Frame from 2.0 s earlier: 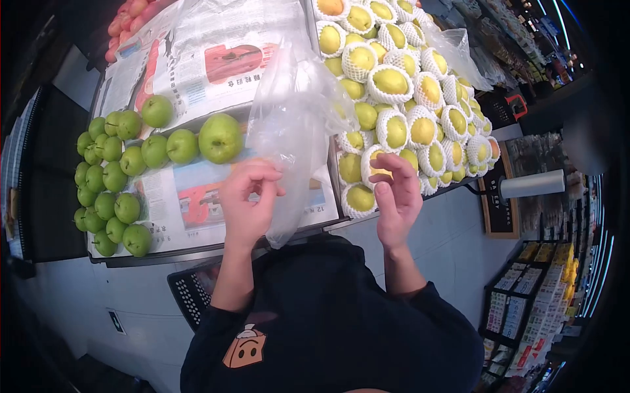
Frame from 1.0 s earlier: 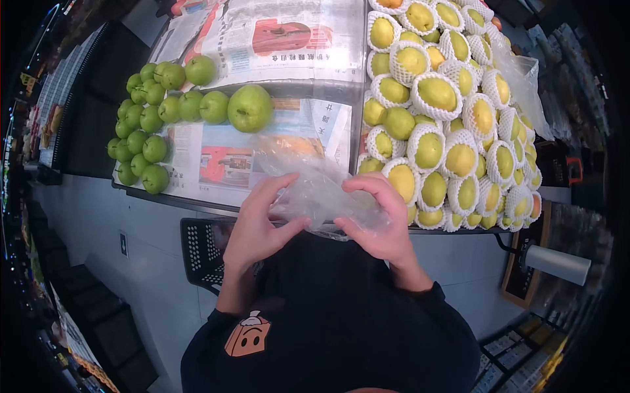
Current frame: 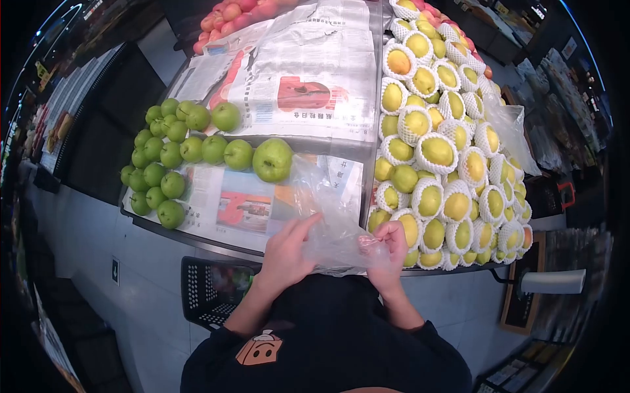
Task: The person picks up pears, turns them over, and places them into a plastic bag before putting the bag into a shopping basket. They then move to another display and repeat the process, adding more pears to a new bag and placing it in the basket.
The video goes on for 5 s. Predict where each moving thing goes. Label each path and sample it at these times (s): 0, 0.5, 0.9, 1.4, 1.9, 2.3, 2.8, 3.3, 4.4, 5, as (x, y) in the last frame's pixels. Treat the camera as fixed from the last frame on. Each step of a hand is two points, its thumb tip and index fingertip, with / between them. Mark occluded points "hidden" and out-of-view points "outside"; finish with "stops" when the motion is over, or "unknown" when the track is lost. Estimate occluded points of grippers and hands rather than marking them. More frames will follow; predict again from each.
clear plastic bag: (333, 221) (324, 236) (331, 244) (322, 239) (306, 245) (305, 244) (315, 227) (318, 235) (330, 230) (315, 235)
yellow-green pear in white foam net: (436, 151) (436, 151) (436, 151) (436, 151) (436, 151) (436, 151) (436, 151) (436, 151) (424, 190) (366, 242)
left hand: (317, 246)/(314, 227) (307, 256)/(301, 252) (305, 271)/(295, 272) (274, 232)/(268, 229) (262, 247)/(266, 230) (274, 251)/(277, 219) (299, 260)/(312, 248) (295, 255)/(295, 222) (312, 249)/(320, 242) (295, 240)/(292, 213)
right hand: (360, 241)/(373, 233) (357, 242)/(358, 231) (362, 236)/(369, 225) (376, 237)/(376, 221) (369, 237)/(360, 215) (344, 249)/(348, 215) (324, 249)/(321, 245) (335, 251)/(328, 233) (431, 203)/(435, 161) (374, 261)/(368, 205)

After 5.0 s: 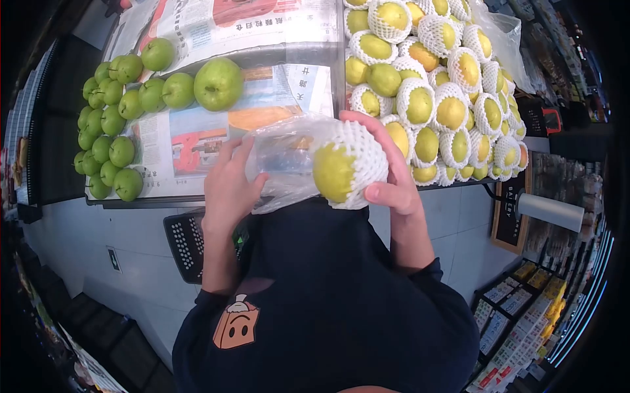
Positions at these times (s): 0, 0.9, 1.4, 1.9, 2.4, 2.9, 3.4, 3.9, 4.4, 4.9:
yellow-green pear in white foam net: (348, 165) (306, 150) (302, 155) stops
yellow pear in white foam net: (467, 69) (467, 69) (467, 69) (473, 62) (401, 114) (281, 179) (246, 161) stops
yellow-green pear in white foam net: (417, 104) (417, 104) (417, 104) (417, 104) (417, 104) (417, 104) (417, 104) (417, 104) (417, 104) (430, 97)
left hand: (261, 174)/(250, 141) (246, 192)/(242, 136) (249, 174)/(244, 140) (248, 179)/(245, 160) (261, 182)/(244, 166) (242, 202)/(239, 145) (226, 195)/(210, 127) (259, 188)/(248, 135) (311, 218)/(321, 204) (334, 217)/(345, 197)
right hand: (365, 193)/(344, 115) (297, 178)/(301, 129) (439, 77)/(462, 58) (460, 69)/(491, 53) (438, 117)/(397, 85) (282, 191)/(277, 157) (256, 184)/(237, 144) (304, 171)/(303, 132) (412, 117)/(437, 85) (410, 106)/(447, 70)

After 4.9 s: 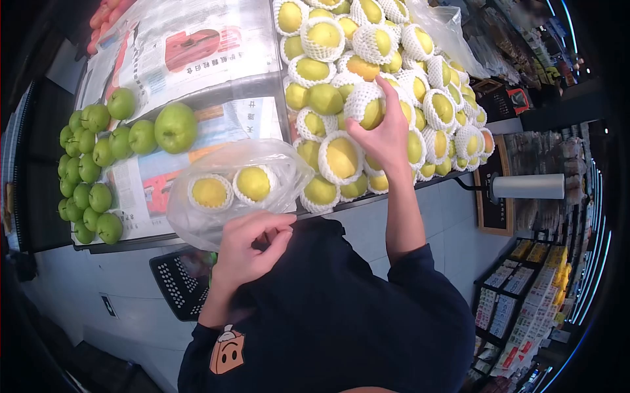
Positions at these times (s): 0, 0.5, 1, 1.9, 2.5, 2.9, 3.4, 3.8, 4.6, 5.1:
clear plastic bag: (236, 192) (236, 192) (236, 192) (227, 186) (220, 192) (223, 186) (223, 186) (223, 186) (205, 188) (203, 189)
yellow-green pear in white foam net: (366, 107) (273, 198) (245, 214) (214, 160) (218, 164) stops
yellow pear in white foam net: (395, 115) (395, 115) (395, 115) (395, 115) (395, 115) (395, 115) (391, 118) (348, 150) (220, 193) (212, 190)
left hand: (286, 237)/(291, 217) (275, 234)/(248, 184) (243, 236)/(222, 192) (178, 217)/(169, 161) (179, 220)/(159, 163) (225, 258)/(219, 244) (292, 234)/(302, 222) (238, 245)/(238, 236) (177, 230)/(152, 179) (171, 233)/(147, 176)
right hand: (346, 120)/(379, 76) (277, 225)/(279, 152) (256, 235)/(251, 175) (224, 176)/(211, 141) (236, 194)/(219, 158) (372, 125)/(396, 97) (379, 130)/(412, 97) (384, 159)/(335, 125) (230, 215)/(211, 172) (234, 216)/(208, 164)

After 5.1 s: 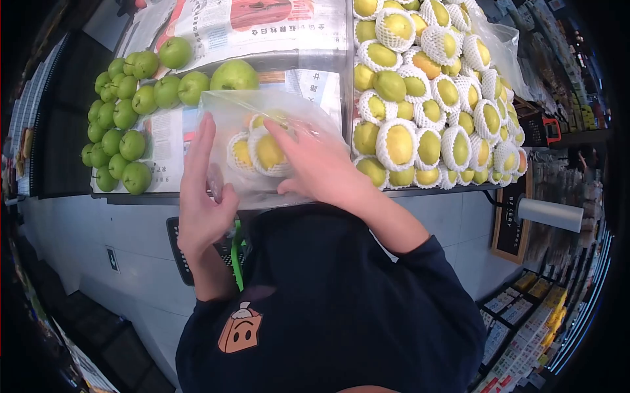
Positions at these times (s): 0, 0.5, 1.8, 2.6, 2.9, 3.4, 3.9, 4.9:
clear plastic bag: (266, 145) (284, 144) (257, 139) (278, 138) (286, 138) (283, 145) (273, 127) (290, 140)
yellow pear in white foam net: (398, 144) (397, 144) (303, 169) (321, 124) (311, 125) (314, 116) stops
left hand: (221, 186)/(209, 119) (318, 235)/(327, 218) (225, 180)/(219, 143) (235, 188)/(235, 120) (237, 185)/(234, 118) (224, 178)/(216, 112) (189, 166)/(163, 103) (207, 235)/(173, 193)
right hand: (288, 181)/(274, 122) (389, 160)/(411, 120) (324, 180)/(291, 131) (333, 140)/(309, 113) (320, 137)/(301, 113) (343, 159)/(336, 121) (407, 104)/(390, 104) (330, 161)/(319, 131)

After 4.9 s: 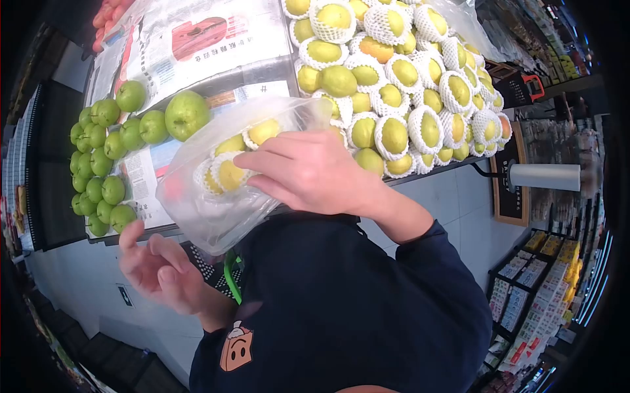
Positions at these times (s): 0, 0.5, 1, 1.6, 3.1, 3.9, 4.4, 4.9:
yellow-green pear in white foam net: (457, 90) (459, 90) (459, 95) (375, 150) (241, 139) stops
yellow-green pear in white foam net: (388, 24) (388, 24) (388, 24) (388, 24) (388, 24) (392, 96) (342, 194) (319, 199)
left hand: (165, 272)/(132, 242) (319, 210)/(326, 198) (337, 201)/(344, 191) (303, 218)/(308, 203) (299, 209)/(303, 195) (317, 203)/(324, 190) (335, 218)/(327, 164) (327, 216)/(310, 172)
right hand: (270, 181)/(247, 156) (447, 96)/(473, 83) (452, 98)/(470, 83) (418, 173)/(349, 92) (331, 91)/(329, 68) (430, 94)/(387, 75) (370, 159)/(336, 168) (328, 228)/(310, 175)

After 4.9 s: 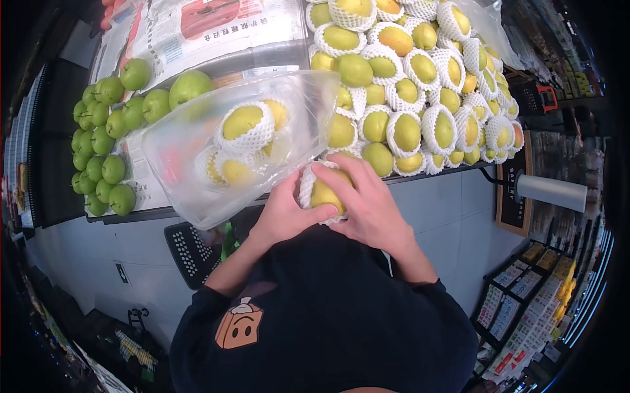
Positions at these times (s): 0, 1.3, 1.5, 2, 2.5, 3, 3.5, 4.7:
yellow-green pear in white foam net: (325, 193) (202, 157) (199, 162) (204, 157) stops
yellow-green pear in white foam net: (352, 9) (352, 9) (352, 9) (352, 9) (369, 11) (371, 181) (344, 183) (323, 174)
left hand: (331, 211)/(317, 163) (147, 181)/(155, 195) (161, 182)/(161, 190) (228, 296)/(226, 279) (323, 223)/(319, 224) (331, 195)/(337, 172) (346, 203)/(337, 160) (245, 185)/(292, 193)
right hand: (331, 223)/(318, 168) (214, 165)/(185, 149) (219, 176)/(183, 146) (346, 27)/outside (357, 16)/outside (369, 214)/(368, 154) (359, 201)/(372, 158) (342, 212)/(312, 132)

